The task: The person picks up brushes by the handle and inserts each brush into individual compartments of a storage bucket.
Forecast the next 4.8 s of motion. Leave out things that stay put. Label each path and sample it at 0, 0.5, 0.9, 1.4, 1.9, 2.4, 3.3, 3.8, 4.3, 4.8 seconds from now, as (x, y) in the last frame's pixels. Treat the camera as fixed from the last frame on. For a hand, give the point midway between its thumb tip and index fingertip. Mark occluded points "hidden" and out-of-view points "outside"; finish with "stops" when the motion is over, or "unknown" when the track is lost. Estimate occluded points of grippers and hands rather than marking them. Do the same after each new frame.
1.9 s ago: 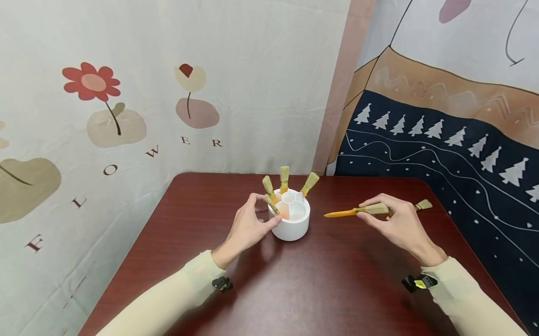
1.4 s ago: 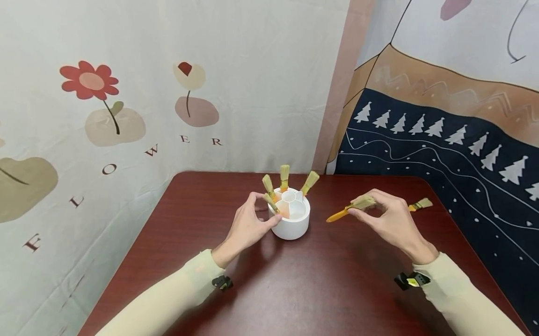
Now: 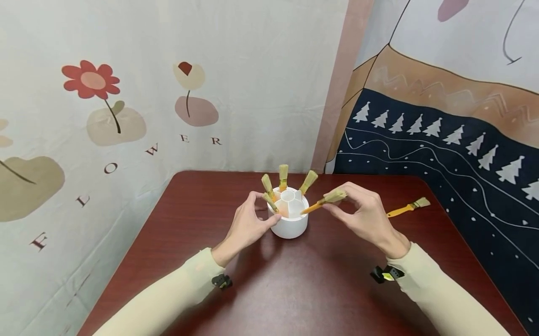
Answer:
yellow-handled paintbrush: (323, 202) (307, 203) (302, 204) (298, 209) (294, 212) (290, 213) stops
right hand: (319, 205) (302, 206) (296, 210) (292, 213) (288, 217) (288, 217) (303, 213) (316, 210) (329, 207) (347, 202)

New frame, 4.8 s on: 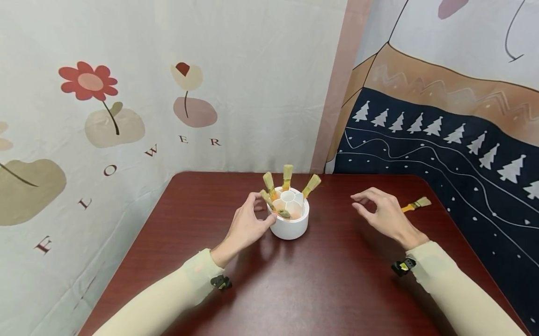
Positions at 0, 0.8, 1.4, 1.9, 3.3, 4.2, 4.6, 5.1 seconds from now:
yellow-handled paintbrush: (410, 207) (410, 207) (408, 207) (396, 208) (376, 209) (371, 205) stops
right hand: (347, 202) (375, 203) (387, 210) (377, 211) (366, 213) (361, 206) (362, 202) (358, 196)

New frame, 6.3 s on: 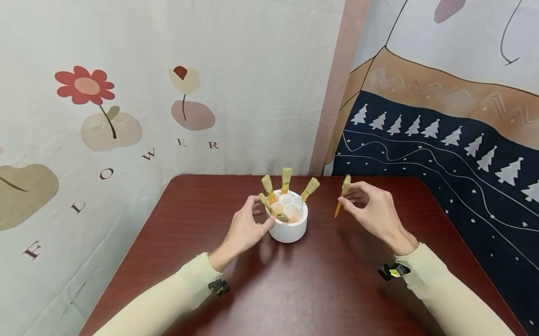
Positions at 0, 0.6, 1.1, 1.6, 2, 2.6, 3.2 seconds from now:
yellow-handled paintbrush: (343, 196) (332, 195) (323, 195) (312, 201) (307, 204) (306, 212) (306, 214)
right hand: (336, 197) (326, 198) (317, 198) (307, 204) (301, 207) (298, 216) (301, 218)

